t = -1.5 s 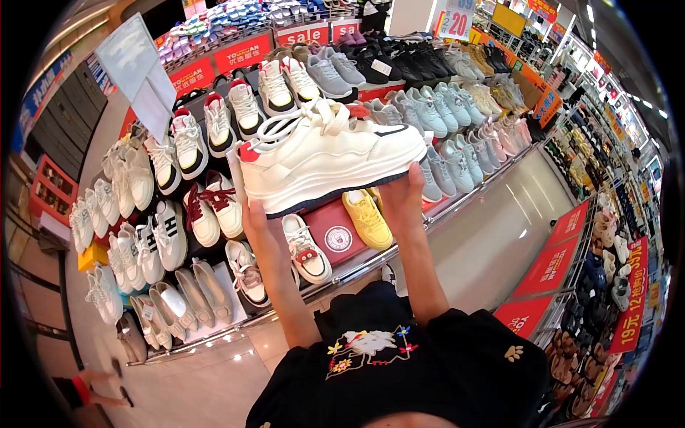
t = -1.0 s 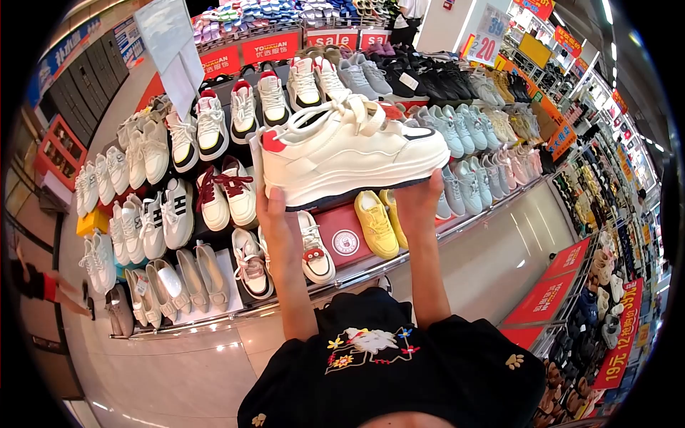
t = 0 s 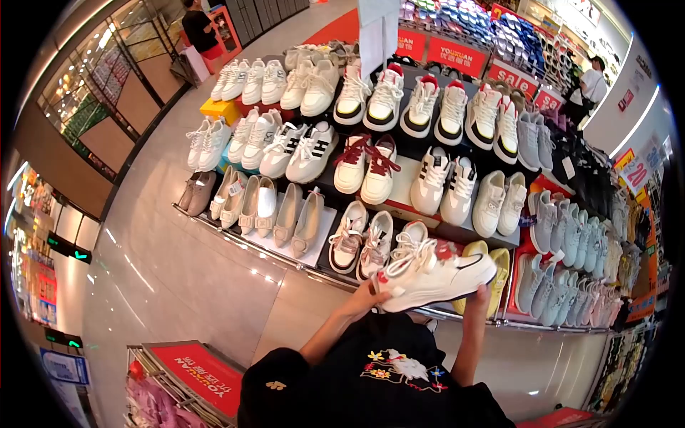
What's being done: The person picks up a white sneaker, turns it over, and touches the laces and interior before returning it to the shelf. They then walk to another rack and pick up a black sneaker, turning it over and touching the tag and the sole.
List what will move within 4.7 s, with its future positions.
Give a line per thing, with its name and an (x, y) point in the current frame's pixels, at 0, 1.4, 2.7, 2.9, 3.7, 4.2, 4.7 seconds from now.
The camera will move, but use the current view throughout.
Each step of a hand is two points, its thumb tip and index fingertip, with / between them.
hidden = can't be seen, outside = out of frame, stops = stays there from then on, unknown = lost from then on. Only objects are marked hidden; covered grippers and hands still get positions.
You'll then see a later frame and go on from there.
white sneaker with red accents: (433, 276) (435, 291) (442, 265) (441, 262) (438, 265) stops
left hand: (391, 292)/(391, 274) (418, 262)/(430, 258) (408, 295)/(407, 288) (408, 294)/(408, 284) (412, 311)/(410, 285) (416, 313)/(410, 287) (366, 350)/(361, 346)
right hand: (482, 285)/(481, 265) (430, 332)/(449, 306) (427, 285)/(453, 280) (425, 283)/(451, 280) (423, 291)/(451, 283) (422, 322)/(434, 302) (421, 324)/(434, 302)

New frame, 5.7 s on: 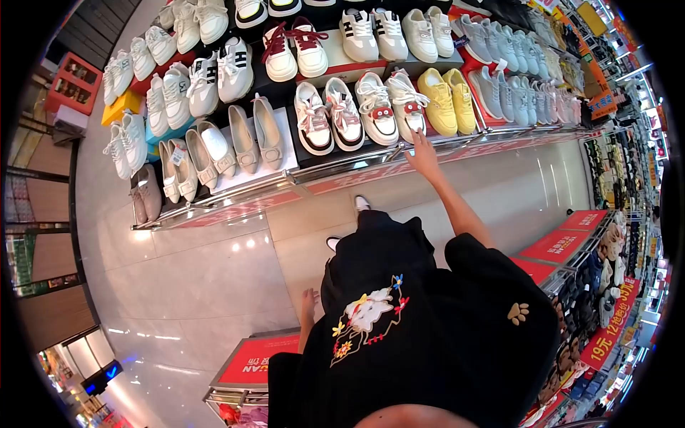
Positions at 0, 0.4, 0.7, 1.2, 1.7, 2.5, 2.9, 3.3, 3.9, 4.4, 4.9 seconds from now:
left hand: (311, 286)/(313, 286) (312, 282)/(314, 281) (311, 276)/(311, 275) (254, 236)/(257, 237) (256, 233)/(259, 233) (220, 271)/(224, 272) (212, 247)/(215, 247) (266, 256)/(268, 257) (321, 240)/(320, 240) (362, 214)/(357, 218) (429, 181)/(428, 182)
right hand: (408, 153)/(414, 129) (400, 148)/(409, 130) (341, 146)/(341, 133) (308, 159)/(311, 139) (303, 159)/(310, 140) (285, 234)/(292, 230) (332, 267)/(334, 268) (360, 276)/(358, 276) (394, 288)/(390, 288) (436, 267)/(431, 268) (469, 259)/(464, 259)

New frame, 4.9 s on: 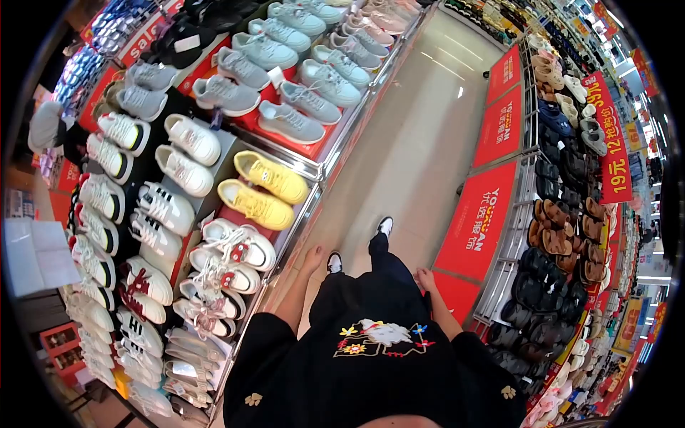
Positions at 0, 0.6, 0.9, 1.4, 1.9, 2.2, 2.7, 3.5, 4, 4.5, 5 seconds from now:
left hand: (323, 249)/(323, 249) (344, 238)/(341, 242) (391, 152)/(386, 153) (358, 199)/(355, 207) (399, 89)/(397, 91) (386, 114)/(384, 119) (410, 80)/(408, 86) (418, 91)/(418, 96) (430, 23)/(427, 26) (429, 3)/(425, 5) outside
right hand: (417, 268)/(414, 269) (442, 225)/(439, 228) (456, 196)/(450, 198) (465, 224)/(462, 227) (494, 165)/(492, 168) (485, 154)/(481, 157) (488, 130)/(486, 134) (478, 88)/(476, 92) (463, 43)/(463, 46) outside outside

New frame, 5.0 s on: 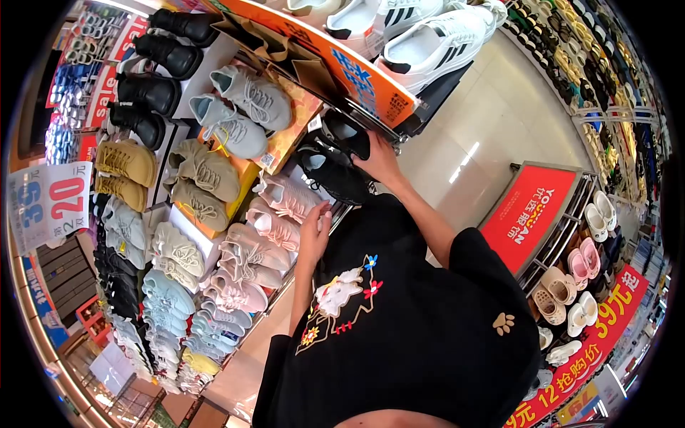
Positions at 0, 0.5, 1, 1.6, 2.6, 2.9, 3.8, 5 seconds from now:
black knit sneaker with price tag: (347, 133) (349, 155) (322, 176) (268, 183) (315, 186) (297, 194) (306, 223) (291, 184)
left hand: (328, 214)/(327, 203) (327, 173)/(325, 162) (307, 178)/(310, 170) (294, 193)/(261, 187) (245, 237)/(260, 207) (234, 249)/(239, 221) (258, 254)/(244, 225) (253, 222)/(263, 195)
right hand: (355, 156)/(368, 128) (358, 161)/(363, 137) (341, 171)/(337, 148) (311, 209)/(308, 175) (386, 181)/(340, 169) (366, 185)/(341, 165) (357, 213)/(339, 175) (336, 191)/(329, 157)

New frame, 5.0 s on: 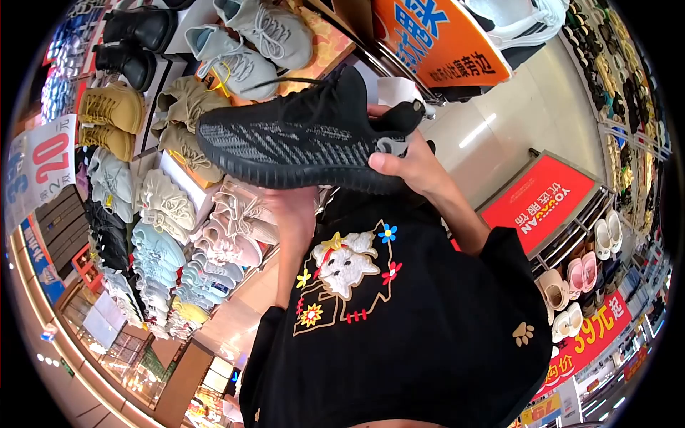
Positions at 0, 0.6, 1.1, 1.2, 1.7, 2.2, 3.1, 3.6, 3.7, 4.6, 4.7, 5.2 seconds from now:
black knit sneaker with price tag: (305, 139) (295, 141) (297, 151) (300, 151) (299, 154) (303, 154) (296, 151) (293, 147) (292, 150) (320, 162) (324, 154) (343, 128)
left hand: (251, 186)/(267, 150) (309, 169)/(294, 149) (265, 164)/(299, 143) (266, 163)/(301, 142) (267, 162)/(305, 143) (273, 161)/(309, 145) (336, 175)/(316, 157) (332, 174)/(313, 154) (332, 176)/(316, 156) (336, 193)/(318, 162) (340, 184)/(305, 150) (345, 178)/(286, 141)
right hand: (368, 162)/(361, 113) (386, 133)/(378, 120) (404, 112)/(392, 103) (393, 123)/(382, 120) (365, 166)/(359, 164) (362, 165)/(358, 164) (342, 138)/(351, 147) (338, 138)/(346, 152) (335, 140)/(343, 153) (355, 122)/(353, 142) (357, 116)/(351, 137) (362, 120)/(340, 126)

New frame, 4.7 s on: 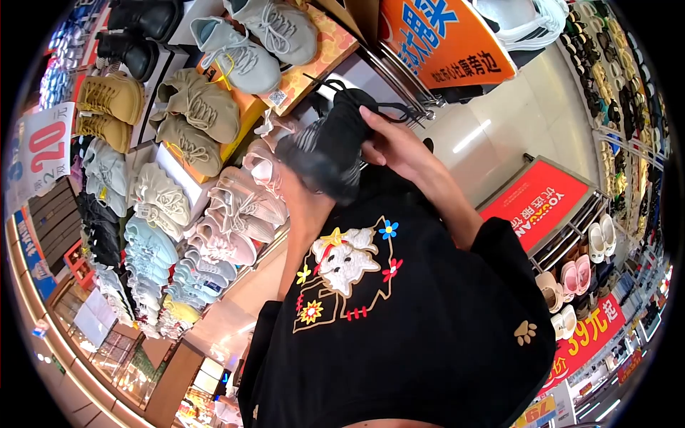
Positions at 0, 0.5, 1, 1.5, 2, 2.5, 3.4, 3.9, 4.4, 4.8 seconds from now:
black knit sneaker with price tag: (327, 148) (348, 123) (355, 119) (332, 107) (338, 110) (336, 117) (329, 122) (323, 131) (316, 146) (312, 146)
left hand: (341, 180)/(307, 144) (348, 172)/(292, 131) (334, 176)/(271, 132) (332, 175)/(273, 138) (325, 164)/(305, 139) (325, 170)/(305, 150) (326, 172)/(297, 156) (321, 161)/(279, 129) (306, 140)/(279, 116) (300, 140)/(274, 117)
right hand: (363, 111)/(356, 131) (366, 116)/(344, 121) (373, 112)/(347, 119) (361, 106)/(337, 119) (364, 106)/(336, 120) (361, 111)/(334, 126) (354, 117)/(333, 134) (354, 118)/(331, 143) (342, 130)/(325, 148) (335, 131)/(322, 148)

